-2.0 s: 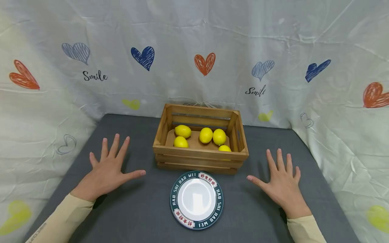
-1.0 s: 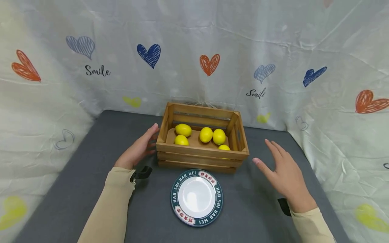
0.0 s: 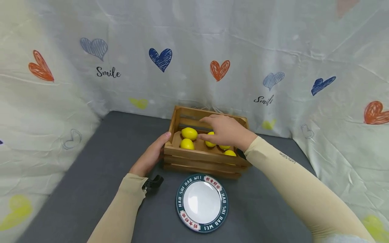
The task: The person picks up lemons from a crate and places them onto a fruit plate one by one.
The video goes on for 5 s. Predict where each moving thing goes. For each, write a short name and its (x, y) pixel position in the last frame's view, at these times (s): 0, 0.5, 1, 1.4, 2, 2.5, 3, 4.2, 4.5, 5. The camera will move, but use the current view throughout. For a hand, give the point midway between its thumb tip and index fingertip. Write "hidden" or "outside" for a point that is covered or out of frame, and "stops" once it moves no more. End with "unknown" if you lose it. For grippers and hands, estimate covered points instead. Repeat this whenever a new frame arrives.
yellow lemon: (187, 145) (187, 145) (184, 144) (184, 145) (193, 140) (212, 137) (210, 164) (193, 191) stops
right hand: (198, 129) (183, 143) (179, 144) (180, 149) (187, 144) (203, 141) (202, 168) (185, 194) (186, 193) (187, 188)

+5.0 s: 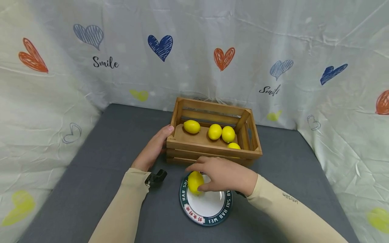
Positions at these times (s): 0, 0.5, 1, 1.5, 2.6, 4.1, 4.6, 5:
yellow lemon: (191, 127) (191, 127) (191, 127) (191, 126) (190, 130) (233, 149) (223, 173) (212, 179)
right hand: (191, 182) (192, 149) (187, 129) (185, 126) (185, 130) (223, 151) (214, 174) (204, 180)

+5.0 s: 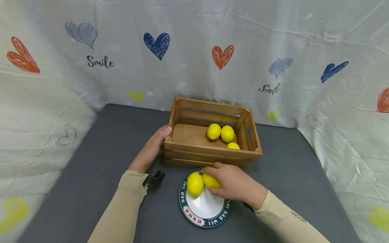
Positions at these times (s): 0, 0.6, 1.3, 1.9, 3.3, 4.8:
right hand: (204, 181) (201, 179) (207, 173) (204, 134) stops

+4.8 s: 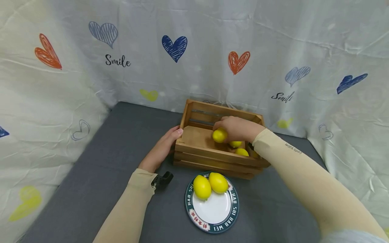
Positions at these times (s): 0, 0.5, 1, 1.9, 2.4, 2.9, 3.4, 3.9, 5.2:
yellow lemon: (221, 136) (234, 135) (236, 154) (212, 211) (204, 215) (204, 214) (204, 210) stops
right hand: (216, 137) (230, 137) (232, 157) (208, 213) (200, 217) (200, 216) (212, 184) (222, 137) (230, 157)

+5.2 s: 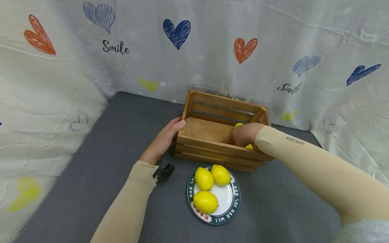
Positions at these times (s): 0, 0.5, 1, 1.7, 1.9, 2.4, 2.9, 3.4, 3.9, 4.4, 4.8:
yellow lemon: (249, 146) (250, 148) (248, 143) (244, 134) (250, 133) (264, 149) (248, 182) (233, 202) (227, 209) (223, 209) (224, 208)

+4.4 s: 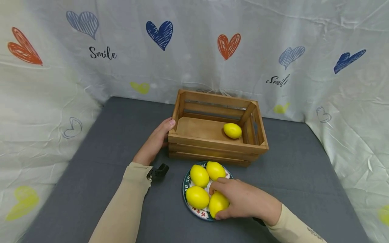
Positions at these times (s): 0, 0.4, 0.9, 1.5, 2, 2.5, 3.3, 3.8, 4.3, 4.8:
yellow lemon: (232, 131) (232, 131) (232, 131) (232, 131) (232, 131) (232, 131) (232, 131) (231, 131) (230, 130) (227, 123)
right hand: (212, 209) (213, 204) (222, 185) (223, 145) (220, 123) (218, 125) (221, 131) (224, 132) (223, 131) (220, 127)

